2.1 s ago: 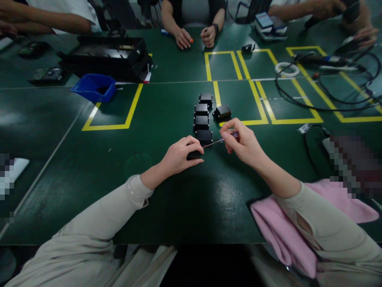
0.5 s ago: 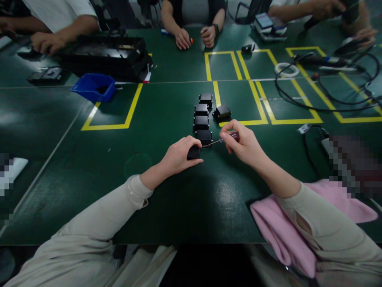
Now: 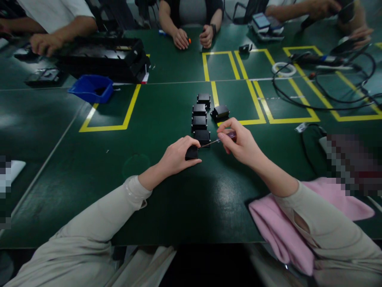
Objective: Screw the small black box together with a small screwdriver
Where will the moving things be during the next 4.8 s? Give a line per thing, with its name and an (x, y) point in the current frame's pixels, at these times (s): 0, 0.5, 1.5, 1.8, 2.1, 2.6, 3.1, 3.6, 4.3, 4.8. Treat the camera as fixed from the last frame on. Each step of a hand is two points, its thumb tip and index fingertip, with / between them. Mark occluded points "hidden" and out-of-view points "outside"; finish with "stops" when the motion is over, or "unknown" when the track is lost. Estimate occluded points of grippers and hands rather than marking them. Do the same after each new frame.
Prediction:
small purple-handled screwdriver: (219, 140) (219, 140) (219, 140) (225, 135) (228, 131) stops
tiny silver screw: hidden hidden hidden hidden hidden hidden (179, 145) (106, 151) (108, 149) (111, 147)
left hand: (200, 160)/(198, 148) (200, 159)/(199, 148) (193, 163)/(194, 148) (191, 158)/(192, 144) (192, 155)/(193, 151) (194, 147)/(197, 148) (175, 143)/(172, 144) (103, 151)/(100, 151) (143, 149)/(142, 143) (190, 160)/(188, 149)
right hand: (217, 136)/(220, 135) (217, 136)/(220, 133) (219, 136)/(220, 134) (225, 129)/(227, 129) (228, 124)/(231, 126) (229, 124)/(232, 126) (232, 123)/(233, 126) (229, 124)/(231, 127) stops

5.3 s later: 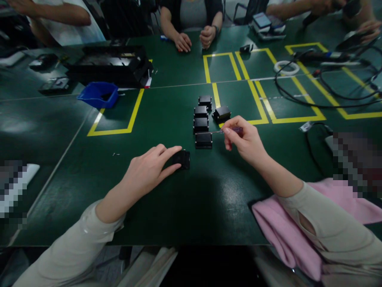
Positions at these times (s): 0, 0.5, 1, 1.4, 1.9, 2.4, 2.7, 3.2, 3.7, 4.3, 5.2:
small purple-handled screwdriver: (224, 131) (226, 129) (226, 141) (223, 147) (221, 150) (223, 148) (223, 147) (223, 146) (223, 149) (223, 147) (225, 145)
small black box: (180, 159) (183, 160) (194, 163) (198, 160) (198, 160) (199, 156) stops
left hand: (177, 164)/(179, 148) (187, 165)/(184, 137) (196, 170)/(196, 156) (199, 166)/(200, 153) (201, 166)/(201, 153) (201, 162)/(205, 148) (202, 161)/(209, 150) (201, 161)/(207, 151) (203, 161)/(205, 152) stops
right hand: (222, 128)/(225, 132) (228, 121)/(224, 127) (226, 128)/(227, 138) (222, 136)/(224, 144) (218, 142)/(221, 149) (220, 138)/(223, 146) (219, 139)/(225, 146) (218, 141)/(225, 147) (218, 142)/(221, 148) (220, 139)/(219, 142) (223, 136)/(220, 138)

